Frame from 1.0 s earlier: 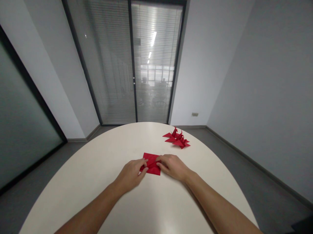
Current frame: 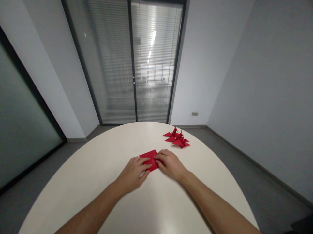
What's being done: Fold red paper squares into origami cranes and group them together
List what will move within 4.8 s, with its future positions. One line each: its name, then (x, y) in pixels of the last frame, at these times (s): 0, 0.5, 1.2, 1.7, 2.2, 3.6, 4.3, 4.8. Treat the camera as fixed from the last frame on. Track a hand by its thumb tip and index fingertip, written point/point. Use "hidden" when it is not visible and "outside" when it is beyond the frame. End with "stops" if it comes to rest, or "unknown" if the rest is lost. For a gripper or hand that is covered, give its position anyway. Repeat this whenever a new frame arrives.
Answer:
left hand: (148, 171)/(154, 166) (150, 175)/(156, 169) (148, 174)/(152, 168) (149, 176)/(153, 165) (148, 172)/(151, 165) (145, 167)/(154, 163) (142, 166)/(152, 164) (145, 166)/(152, 165)
right hand: (158, 161)/(154, 160) (156, 165)/(152, 159) (158, 167)/(151, 164) (155, 172)/(151, 165) (155, 168)/(155, 168) (157, 167)/(152, 166) (156, 171)/(151, 172) (158, 171)/(153, 175)

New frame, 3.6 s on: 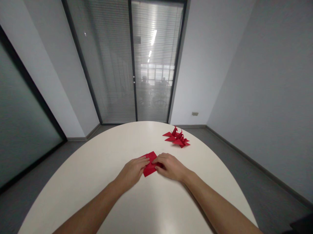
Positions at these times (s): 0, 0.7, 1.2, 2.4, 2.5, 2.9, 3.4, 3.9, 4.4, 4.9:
left hand: (145, 166)/(154, 162) (142, 166)/(151, 163) (145, 165)/(151, 165) (148, 169)/(149, 165) (148, 169)/(150, 165) (147, 170)/(152, 160) (148, 166)/(151, 154) (144, 163)/(147, 150) (140, 164)/(145, 152) (143, 160)/(146, 161)
right hand: (156, 166)/(152, 166) (156, 170)/(151, 172) (158, 171)/(153, 175) (157, 166)/(152, 168) (157, 165)/(151, 165) (158, 165)/(150, 159) (157, 163)/(155, 165) (160, 165)/(158, 165) (159, 163)/(157, 163) (156, 168)/(154, 162)

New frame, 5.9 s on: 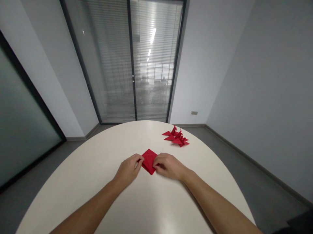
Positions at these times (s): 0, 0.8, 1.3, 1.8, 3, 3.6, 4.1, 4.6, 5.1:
folded red paper square: (150, 161) (150, 163) (152, 163) (153, 164) (150, 164) (152, 165) (154, 166) (155, 167) (155, 168)
left hand: (142, 160)/(145, 162) (141, 157)/(142, 159) (143, 158)/(143, 160) (144, 158)/(142, 160) (142, 157)/(144, 154) (145, 158)/(147, 155) (146, 159)/(148, 155) (148, 162)/(150, 155) (147, 163)/(150, 155)
right hand: (156, 167)/(155, 170) (158, 159)/(155, 156) (156, 156)/(155, 157) (155, 154)/(156, 155) (157, 157)/(156, 155) (158, 153)/(159, 153) (157, 151)/(160, 155) (157, 150)/(160, 155) (157, 150)/(158, 153)

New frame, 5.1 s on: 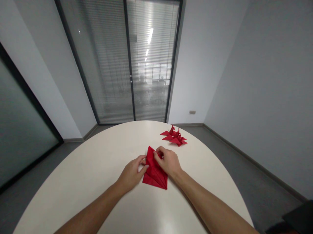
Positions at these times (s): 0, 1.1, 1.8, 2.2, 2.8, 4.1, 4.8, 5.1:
left hand: (147, 165)/(149, 157) (148, 164)/(151, 160) (141, 160)/(143, 160) (143, 158)/(141, 166) (140, 154)/(139, 147) (138, 151)/(139, 151) (146, 171)/(149, 171) (143, 168)/(147, 170)
right hand: (156, 152)/(157, 155) (153, 157)/(149, 149) (157, 157)/(156, 149) (156, 160)/(156, 159) (151, 167)/(151, 163) (150, 164)/(151, 165) (156, 163)/(151, 163) (154, 165)/(148, 161)

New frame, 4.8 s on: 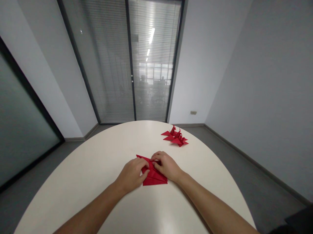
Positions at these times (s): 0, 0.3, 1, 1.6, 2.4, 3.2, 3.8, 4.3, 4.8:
folded red paper square: (152, 171) (150, 168) (148, 162) (148, 163) (148, 161) (148, 159) (148, 158) (148, 159) (151, 164)
left hand: (146, 170)/(148, 171) (143, 167)/(147, 169) (146, 167)/(146, 165) (143, 168)/(150, 167) (144, 169)/(150, 168) (140, 166)/(145, 163) (140, 158)/(140, 157) (139, 155)/(139, 157) (145, 172)/(152, 166)
right hand: (155, 163)/(151, 163) (154, 165)/(148, 161) (156, 164)/(148, 160) (157, 163)/(149, 158) (159, 170)/(149, 161) (156, 163)/(151, 161) (156, 157)/(155, 157) (156, 153)/(158, 154) (157, 159)/(159, 159)

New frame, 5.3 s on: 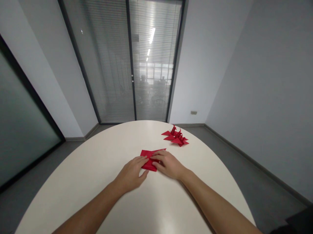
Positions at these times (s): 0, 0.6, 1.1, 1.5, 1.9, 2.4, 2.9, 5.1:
right hand: (154, 163)/(150, 159) (154, 164)/(153, 164) (157, 160)/(156, 160) (154, 162)/(151, 161) (153, 170)/(149, 159) (160, 165)/(149, 160) (158, 163)/(149, 158) unknown

